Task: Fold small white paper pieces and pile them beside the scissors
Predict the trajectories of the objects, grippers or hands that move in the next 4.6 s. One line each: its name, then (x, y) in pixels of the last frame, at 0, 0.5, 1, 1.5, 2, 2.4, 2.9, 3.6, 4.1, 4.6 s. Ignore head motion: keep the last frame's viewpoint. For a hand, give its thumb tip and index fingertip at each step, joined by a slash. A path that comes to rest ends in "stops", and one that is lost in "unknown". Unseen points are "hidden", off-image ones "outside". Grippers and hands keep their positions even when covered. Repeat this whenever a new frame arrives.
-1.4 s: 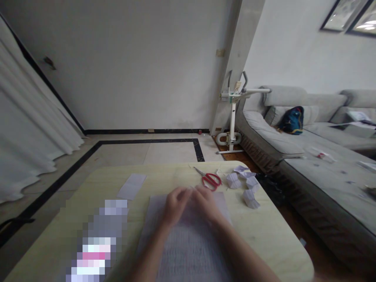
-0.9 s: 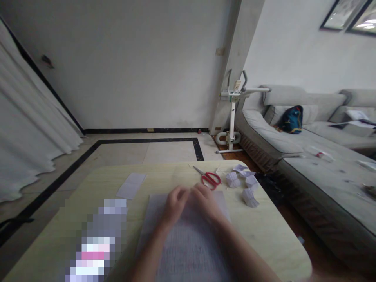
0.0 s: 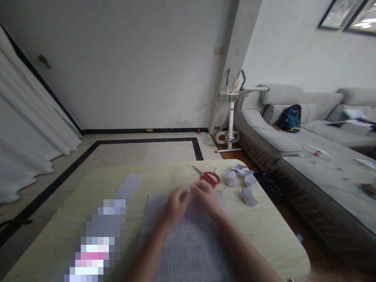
left hand: (191, 193)/(189, 200) (191, 191)/(191, 197) (191, 190)/(191, 195) (187, 188)/(188, 190) (185, 186)/(186, 187) (186, 187)/(180, 176) (186, 188)/(188, 188) stops
right hand: (193, 187)/(192, 189) (193, 186)/(192, 189) (192, 186)/(191, 191) (192, 187)/(191, 192) (189, 191)/(190, 194) (189, 192)/(191, 195) (189, 193)/(193, 198) stops

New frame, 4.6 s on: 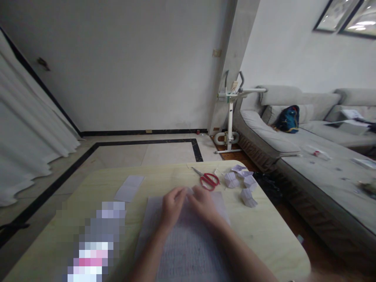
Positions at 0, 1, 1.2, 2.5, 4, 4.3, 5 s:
small white folded paper piece: (189, 191) (190, 190) (189, 190) (188, 190) (183, 188) (183, 187) (186, 188)
left hand: (186, 190)/(187, 189) (188, 190)/(189, 192) (190, 192)/(191, 197) (187, 190)/(188, 191) (178, 184)/(180, 185) (177, 184)/(178, 184) (184, 187)/(185, 189)
right hand: (189, 195)/(195, 200) (190, 189)/(191, 194) (192, 189)/(192, 192) (191, 191)/(190, 193) (192, 190)/(191, 191) (193, 189)/(192, 190) (195, 186)/(195, 189)

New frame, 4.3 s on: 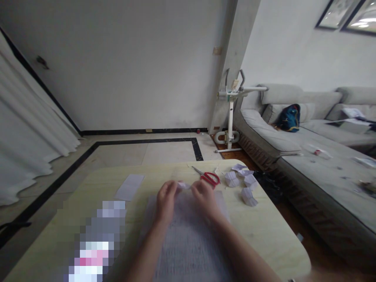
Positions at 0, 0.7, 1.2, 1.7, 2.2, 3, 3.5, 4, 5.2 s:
left hand: (177, 183)/(178, 183) (184, 186)/(185, 188) (186, 187)/(186, 189) (186, 187)/(187, 192) (184, 186)/(186, 193) (187, 189)/(186, 194) (187, 189)/(188, 194) (183, 186)/(185, 188) (185, 187)/(186, 194)

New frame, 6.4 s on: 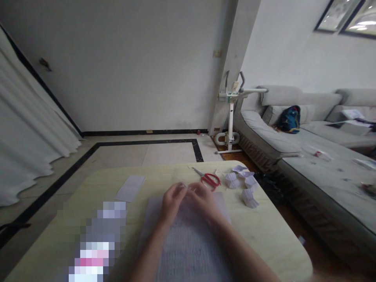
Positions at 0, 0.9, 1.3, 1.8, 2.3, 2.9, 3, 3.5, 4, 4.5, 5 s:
small white folded paper piece: (184, 186) (189, 188) (192, 185) (250, 203) (250, 207) (202, 201) (202, 191) (201, 185) (197, 190) stops
small white folded paper piece: (250, 200) (250, 200) (250, 200) (250, 200) (244, 197) (187, 194) (179, 191) (179, 190) (186, 191) stops
left hand: (187, 189)/(186, 183) (188, 191)/(188, 185) (186, 189)/(184, 180) (185, 188)/(185, 183) (186, 189)/(188, 187) (189, 189)/(193, 185) (182, 185)/(189, 182) (180, 184)/(187, 181) (185, 187)/(190, 183) stops
right hand: (188, 191)/(188, 190) (191, 191)/(190, 192) (194, 186)/(193, 186) (251, 204)/(249, 203) (244, 204)/(242, 204) (196, 202)/(196, 202) (202, 193)/(199, 194) (200, 187)/(199, 189) (198, 192)/(199, 192) (199, 190)/(200, 191) (197, 191)/(198, 193)

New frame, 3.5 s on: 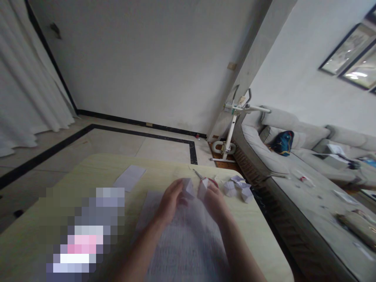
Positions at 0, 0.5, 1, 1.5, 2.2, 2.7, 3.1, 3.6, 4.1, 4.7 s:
small white folded paper piece: (203, 187) (198, 192) (198, 191) (197, 190) (197, 191) (196, 191) stops
left hand: (184, 183)/(189, 181) (188, 186)/(191, 183) (188, 186)/(190, 183) (188, 187)/(189, 183) (189, 189)/(189, 185) (188, 188)/(188, 183) stops

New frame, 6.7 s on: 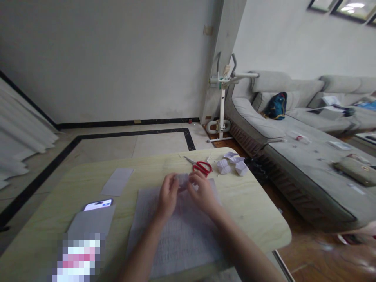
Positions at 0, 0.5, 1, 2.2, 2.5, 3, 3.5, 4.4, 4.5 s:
left hand: (179, 179)/(179, 175) (177, 178)/(177, 174) (179, 183)/(182, 180) (180, 183)/(182, 184) (179, 183)/(182, 184) (179, 182)/(179, 181) (182, 184)/(185, 186) (183, 185)/(185, 190) (183, 184)/(185, 189)

